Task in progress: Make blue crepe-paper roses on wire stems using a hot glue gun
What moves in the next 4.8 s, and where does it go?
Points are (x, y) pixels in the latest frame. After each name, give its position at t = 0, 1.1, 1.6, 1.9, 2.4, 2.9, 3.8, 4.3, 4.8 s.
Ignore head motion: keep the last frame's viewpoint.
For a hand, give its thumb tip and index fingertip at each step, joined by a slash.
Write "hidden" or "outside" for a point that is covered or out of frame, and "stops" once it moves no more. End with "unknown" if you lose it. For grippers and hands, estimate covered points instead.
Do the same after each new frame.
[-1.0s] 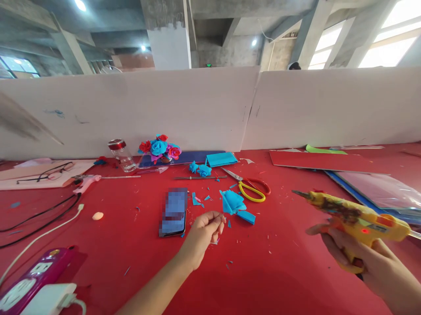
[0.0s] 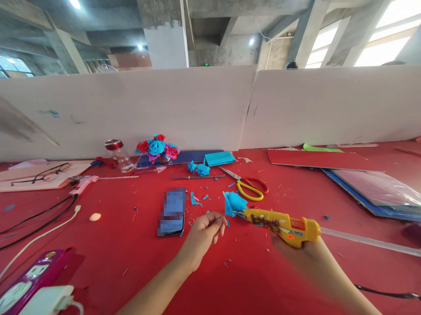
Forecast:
yellow hot glue gun: (285, 226) (285, 234) (286, 234) (282, 231) (277, 229) (286, 234) (284, 236) (325, 214) (316, 215)
blue crepe-paper rose on wire stem: (234, 204) (232, 201) (230, 200) (229, 199) (228, 199) (228, 198) (228, 198) (230, 213) (236, 222)
left hand: (227, 218)/(227, 226) (225, 215)/(226, 224) (225, 220)/(224, 222) (224, 219)/(224, 220) (225, 218)/(223, 221) (224, 217)/(224, 220) (224, 217)/(224, 220) (225, 216)/(232, 217) (224, 219)/(228, 230)
right hand: (274, 235)/(276, 237) (271, 237)/(273, 246) (271, 236)/(272, 244) (268, 235)/(273, 248) (264, 233)/(270, 246) (269, 237)/(272, 246) (268, 240)/(272, 250) (306, 215)/(304, 221) (316, 221)/(324, 238)

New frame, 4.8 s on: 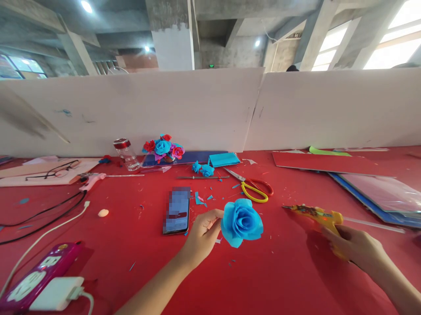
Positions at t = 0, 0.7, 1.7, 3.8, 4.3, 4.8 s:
blue crepe-paper rose on wire stem: (241, 222) (240, 204) (239, 200) (240, 233) (233, 214) (233, 204)
left hand: (230, 220)/(233, 230) (232, 216)/(235, 225) (227, 215)/(232, 221) (230, 226)/(233, 237) (233, 224)/(239, 231) (239, 224)/(241, 227)
right hand: (322, 225)/(330, 243) (250, 220)/(244, 217) (250, 219)/(244, 215) (259, 221)/(259, 234) (266, 230)/(264, 218) (257, 219)/(248, 216)

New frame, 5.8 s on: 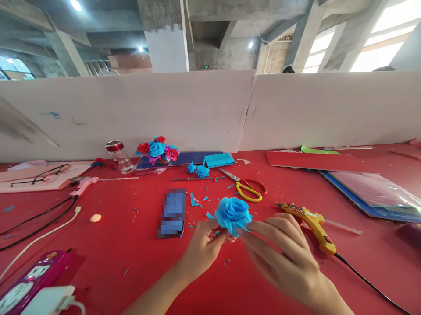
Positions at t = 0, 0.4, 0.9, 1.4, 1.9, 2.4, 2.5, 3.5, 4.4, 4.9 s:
blue crepe-paper rose on wire stem: (233, 215) (237, 234) (234, 230) (233, 238) (234, 244) (235, 252) stops
left hand: (232, 230)/(240, 236) (222, 228)/(233, 231) (218, 224)/(230, 227) (218, 226)/(231, 223) (213, 229)/(227, 224) (213, 232)/(228, 224) (213, 232)/(229, 224) (215, 232)/(228, 225) (221, 233)/(229, 228) (222, 233)/(230, 234)
right hand: (256, 236)/(244, 237) (255, 232)/(258, 242) (250, 227)/(252, 240) (251, 233)/(243, 234) (256, 243)/(246, 237) (263, 257)/(255, 256) (259, 261)/(251, 261) (257, 260)/(243, 259) (259, 261)/(247, 260) (255, 260)/(247, 266)

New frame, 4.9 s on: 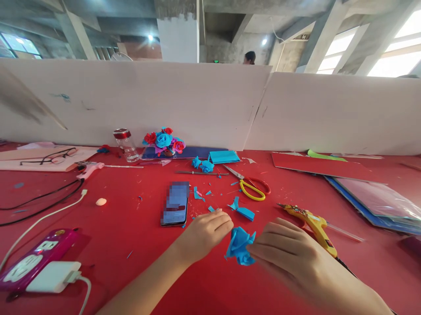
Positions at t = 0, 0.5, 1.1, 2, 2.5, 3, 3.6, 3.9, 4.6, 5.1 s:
blue crepe-paper rose on wire stem: (241, 246) (242, 249) (243, 255) (248, 255) (245, 245) (243, 249) (232, 230) (228, 228) (230, 229) (232, 229)
left hand: (225, 226)/(233, 229) (227, 227)/(232, 233) (230, 231)/(232, 236) (225, 229)/(226, 241) (237, 226)/(237, 226) (237, 230)/(239, 237) (228, 214)/(228, 223) (224, 212)/(225, 218) (228, 223)/(234, 223) (230, 226)/(233, 227)
right hand: (262, 253)/(251, 259) (257, 248)/(253, 259) (242, 246)/(240, 259) (237, 236)/(252, 253) (246, 226)/(243, 233) (244, 232)/(246, 243) (244, 234)/(237, 233) (240, 236)/(234, 232) (240, 231)/(234, 231) (239, 224)/(235, 228)

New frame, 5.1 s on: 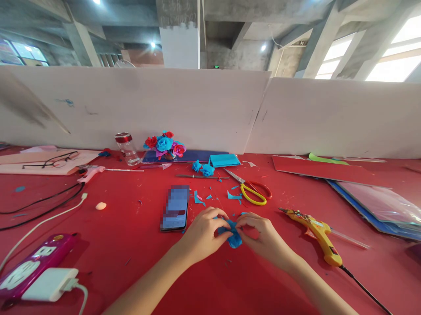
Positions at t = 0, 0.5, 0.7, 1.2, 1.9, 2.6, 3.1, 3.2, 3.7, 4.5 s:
left hand: (231, 232)/(233, 232) (226, 227)/(230, 229) (226, 226)/(230, 229) (226, 225)/(226, 228) (228, 225)/(229, 220) (227, 220)/(227, 215) (221, 230)/(225, 222) (218, 226)/(224, 221) (223, 230)/(224, 230) (223, 228)/(224, 233)
right hand: (240, 230)/(236, 233) (236, 227)/(235, 232) (235, 226)/(234, 231) (238, 222)/(235, 219) (233, 221)/(231, 228) (231, 225)/(233, 230) (239, 220)/(240, 225) (240, 221)/(241, 227) (236, 232)/(242, 234) (238, 228)/(235, 223)

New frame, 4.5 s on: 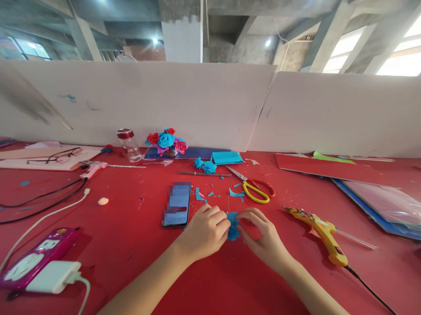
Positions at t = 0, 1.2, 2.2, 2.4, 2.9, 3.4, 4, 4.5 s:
right hand: (240, 225)/(237, 221) (239, 229)/(232, 230) (245, 231)/(239, 231) (242, 230)/(238, 231) (239, 231)/(231, 229) (239, 227)/(234, 228) (237, 221)/(237, 226) (237, 222)/(239, 226)

